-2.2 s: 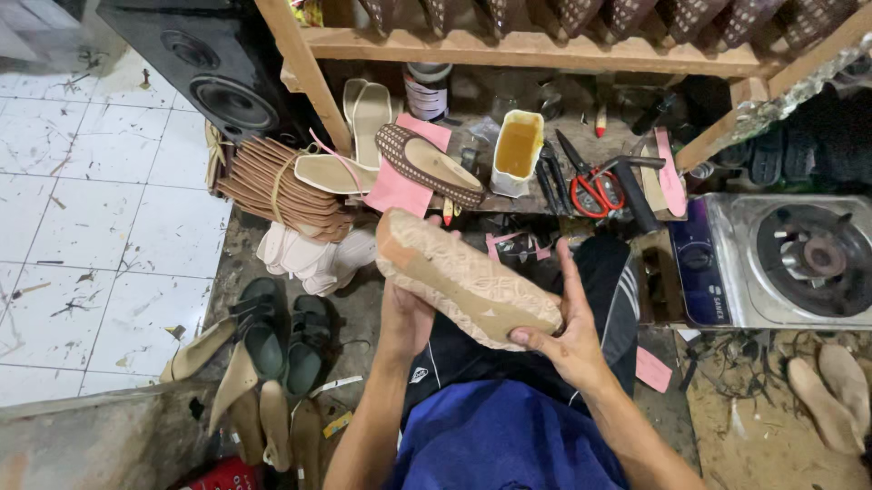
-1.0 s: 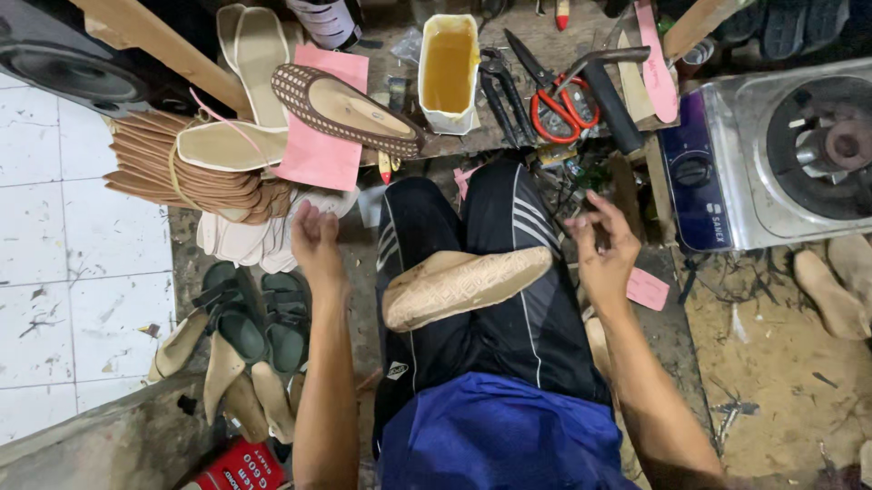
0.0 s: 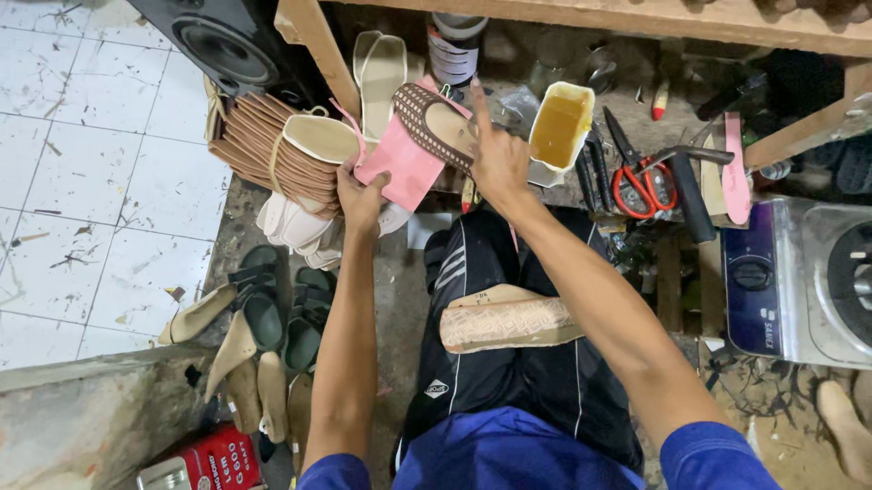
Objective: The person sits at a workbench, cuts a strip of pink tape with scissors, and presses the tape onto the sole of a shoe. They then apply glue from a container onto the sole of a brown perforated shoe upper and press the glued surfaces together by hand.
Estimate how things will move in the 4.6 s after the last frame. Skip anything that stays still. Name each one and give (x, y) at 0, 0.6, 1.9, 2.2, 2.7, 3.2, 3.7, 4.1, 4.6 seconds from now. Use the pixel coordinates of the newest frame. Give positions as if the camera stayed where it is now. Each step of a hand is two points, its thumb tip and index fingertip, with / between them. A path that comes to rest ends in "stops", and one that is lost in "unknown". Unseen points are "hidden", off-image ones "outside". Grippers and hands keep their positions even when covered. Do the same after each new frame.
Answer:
pink printed sheet: (403, 163) (394, 132) (403, 319) (465, 319) (438, 307) (426, 400) (600, 429) (576, 303) (508, 225)
red-handled scissors: (635, 174) (635, 174) (635, 174) (635, 174) (635, 174) (632, 159) (743, 339) (696, 339) (692, 321)
black-handled cobbler's hammer: (688, 188) (688, 188) (688, 188) (687, 181) (725, 220) stops
brown perforated shoe: (439, 129) (459, 136) stops
left hand: (390, 160)/(358, 135) (347, 139)/(379, 125) (386, 286)/(430, 266) (415, 304)/(428, 289) (370, 286)/(385, 268) (413, 370)/(458, 348) (489, 380)/(495, 396) (483, 324)/(492, 284) (480, 270)/(472, 238)
right hand: (468, 140)/(475, 62) (424, 172)/(400, 100) (639, 203)/(707, 164) (674, 208)/(725, 166) (661, 194)/(685, 162) (624, 177)/(655, 127) (705, 338)/(698, 255) (617, 334)/(691, 260) (640, 312)/(776, 286)

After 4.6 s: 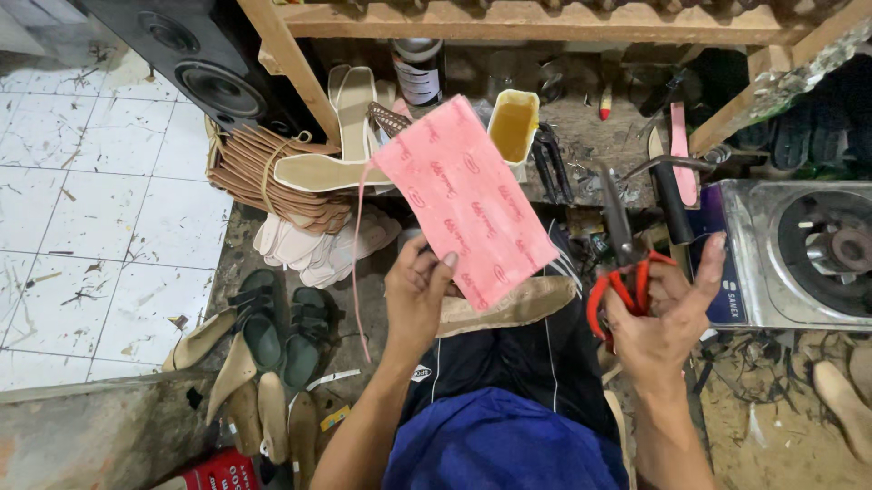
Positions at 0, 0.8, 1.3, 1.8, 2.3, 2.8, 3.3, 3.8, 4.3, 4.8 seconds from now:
pink printed sheet: (463, 200) (499, 190) (518, 206) (512, 214) (548, 231) (556, 244) (549, 252) (554, 250) (565, 264) (532, 258)
red-handled scissors: (628, 265) (538, 349) (539, 343) (541, 344) (552, 338) (559, 340) (549, 348) (550, 323) (537, 280) (537, 323)
left hand: (454, 257)/(446, 231) (477, 258)/(467, 219) (489, 268)/(477, 218) (473, 248)/(473, 227) (508, 277)/(516, 254) (522, 313)/(527, 269) (510, 272)/(507, 277) (520, 281)/(515, 286) (508, 274)/(507, 277) (497, 281)/(500, 284)
right hand: (607, 286)/(717, 243) (515, 346)/(548, 289) (522, 336)/(543, 290) (528, 348)/(541, 321) (543, 330)/(554, 314) (541, 332)/(556, 330) (532, 339)/(552, 312) (533, 332)/(551, 313) (533, 329)/(553, 305) (524, 321)/(535, 311)

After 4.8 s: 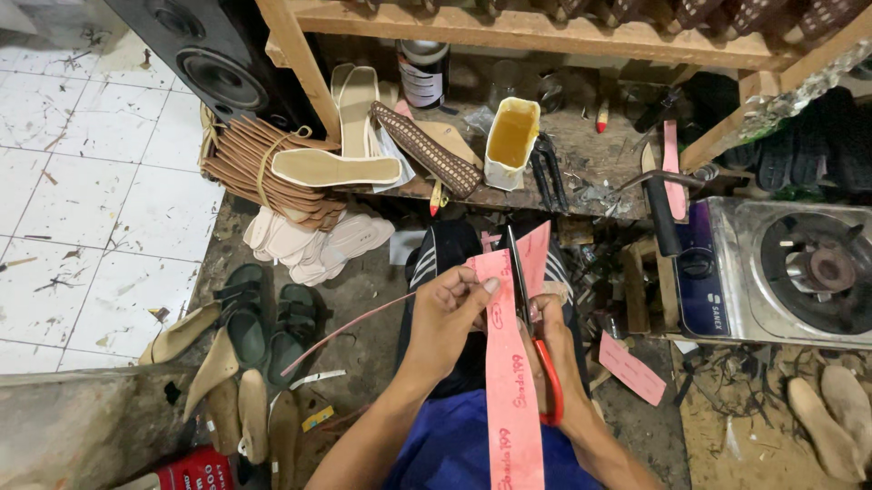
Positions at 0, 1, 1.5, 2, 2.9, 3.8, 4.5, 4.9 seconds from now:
pink printed sheet: (531, 259) (505, 312) stops
pink sole-shaped strip: (511, 374) (402, 153) (466, 192) (471, 213) (481, 264) (507, 326) (491, 353) (478, 370)
red-handled scissors: (530, 327) (526, 356) (527, 352) (525, 340) (538, 370) (546, 339) (536, 339) (545, 335)
left hand: (491, 284)/(493, 288) (450, 234)/(437, 203) (490, 275)/(480, 235) (493, 285)/(482, 258) (485, 276)/(477, 257) (503, 306)/(506, 280) (495, 281)/(507, 270) (499, 300)/(515, 284)
right hand: (515, 325)/(526, 316) (510, 356)/(530, 322) (503, 337)/(533, 289) (508, 331)/(524, 318) (508, 339)/(526, 319) (526, 324)/(538, 299) (521, 329)/(528, 309) (526, 322)/(532, 296)

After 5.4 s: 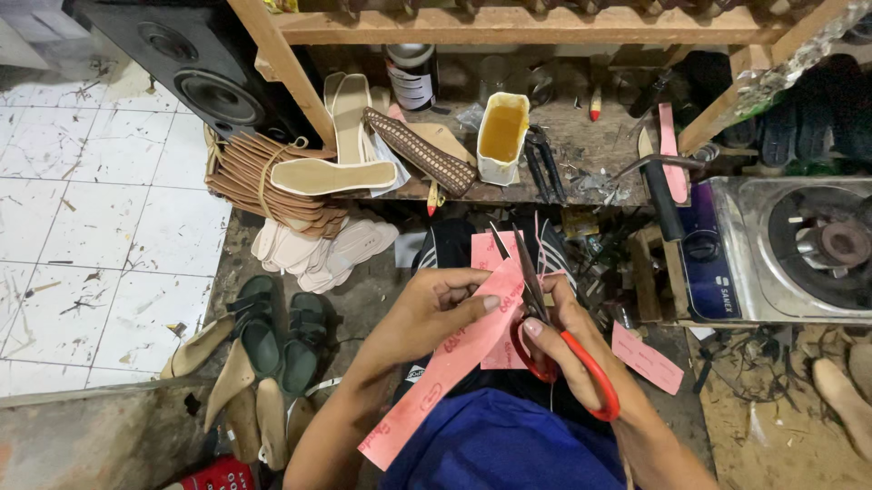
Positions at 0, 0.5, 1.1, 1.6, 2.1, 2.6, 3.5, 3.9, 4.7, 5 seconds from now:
beige lace shoe on a last: (461, 315) (461, 315) (461, 315) (461, 315) (461, 315) (461, 315) (461, 315) (461, 315) (488, 279) (495, 267)
pink printed sheet: (496, 293) (496, 293) (496, 293) (496, 293) (496, 293) (496, 293) (504, 303) (394, 179) (357, 128) (357, 128)
pink sole-shaped strip: (447, 362) (402, 292) (408, 261) (418, 230) (414, 219) (415, 251) (577, 227) (618, 250) (507, 251) (510, 284)
red-handled scissors: (548, 324) (546, 329) (528, 314) (534, 323) (598, 253) (593, 177) stops
left hand: (491, 304)/(506, 287) (446, 245)/(485, 263) (484, 266)/(483, 268) (484, 271)/(487, 263) (463, 261)/(458, 246) (428, 270)/(444, 269) (488, 264)/(471, 242) (345, 161)/(351, 152) (451, 304)/(433, 279) (417, 279)/(439, 268)
right hand: (532, 321)/(530, 294) (532, 324)/(530, 306) (510, 311)/(520, 294) (517, 322)/(528, 300) (574, 245)/(606, 228) (590, 152)/(625, 117) (620, 276)/(659, 249) (658, 300)/(702, 276) (565, 255)/(578, 231) (569, 271)/(590, 242)

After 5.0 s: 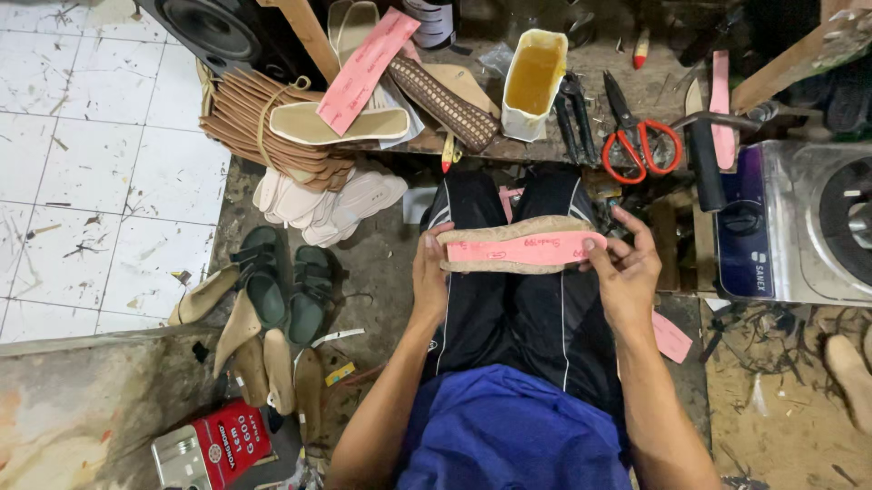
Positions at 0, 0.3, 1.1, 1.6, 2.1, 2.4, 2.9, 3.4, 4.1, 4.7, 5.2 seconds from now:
beige lace shoe on a last: (518, 244) (517, 247) (516, 245) (518, 240) (519, 239) (519, 240) (513, 244) (507, 243) (509, 226) stops
pink sole-shaped strip: (525, 249) (528, 254) (520, 253) (558, 261) (541, 255) (534, 254) (519, 254) (510, 250) (510, 228) stops
black-handled cobbler's hammer: (706, 158) (706, 158) (706, 158) (706, 158) (706, 158) (706, 158) (706, 158) (706, 158) (723, 146) (731, 287) (633, 290)
left hand: (427, 240)/(451, 228) (424, 247)/(454, 233) (464, 256)/(453, 235) (472, 270)/(451, 238) (415, 250)/(451, 234) (423, 249)/(453, 233) (456, 256)/(446, 237) (448, 252)/(441, 233) (449, 225)/(446, 203) (456, 235)/(447, 215) (458, 231)/(450, 211)
right hand: (589, 240)/(615, 209) (588, 245)/(615, 214) (582, 245)/(622, 212) (635, 259)/(698, 231) (608, 250)/(649, 217) (597, 245)/(637, 214) (576, 247)/(621, 212) (563, 240)/(624, 198) (695, 166)/(780, 112) (657, 286)/(677, 270) (607, 275)/(630, 243)

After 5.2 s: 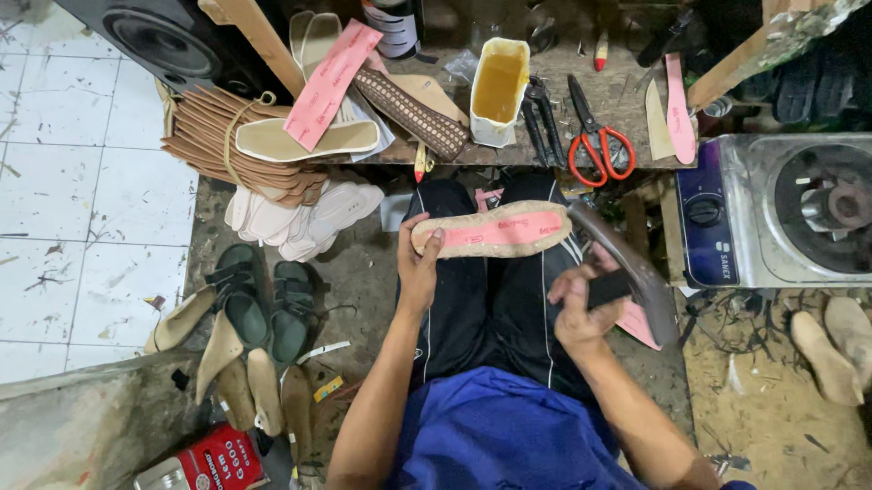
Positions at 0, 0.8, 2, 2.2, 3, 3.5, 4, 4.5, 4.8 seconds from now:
beige lace shoe on a last: (492, 230) (487, 228) (505, 228) (507, 228) (480, 230) (464, 229) (471, 259) (472, 254) (454, 226)
pink sole-shaped strip: (496, 231) (490, 228) (499, 229) (515, 226) (483, 229) (469, 230) (489, 272) (476, 274) (457, 232)
black-handled cobbler's hammer: (610, 286) (607, 244) (513, 258) (489, 266) (617, 268) (581, 257) (642, 145) (651, 155) (651, 155)
left hand: (438, 237)/(428, 218) (433, 224)/(424, 208) (420, 222)/(440, 212) (416, 221)/(438, 212) (431, 227)/(417, 212) (417, 227)/(407, 212) (437, 290)/(410, 261) (425, 278)/(407, 247) (395, 246)/(419, 201)
right hand: (585, 272)/(604, 239) (577, 263)/(578, 260) (496, 274)/(502, 243) (474, 276)/(486, 273) (589, 264)/(598, 237) (555, 269)/(559, 258) (631, 162)/(674, 124) (524, 274)/(519, 193) (497, 279)/(516, 210)

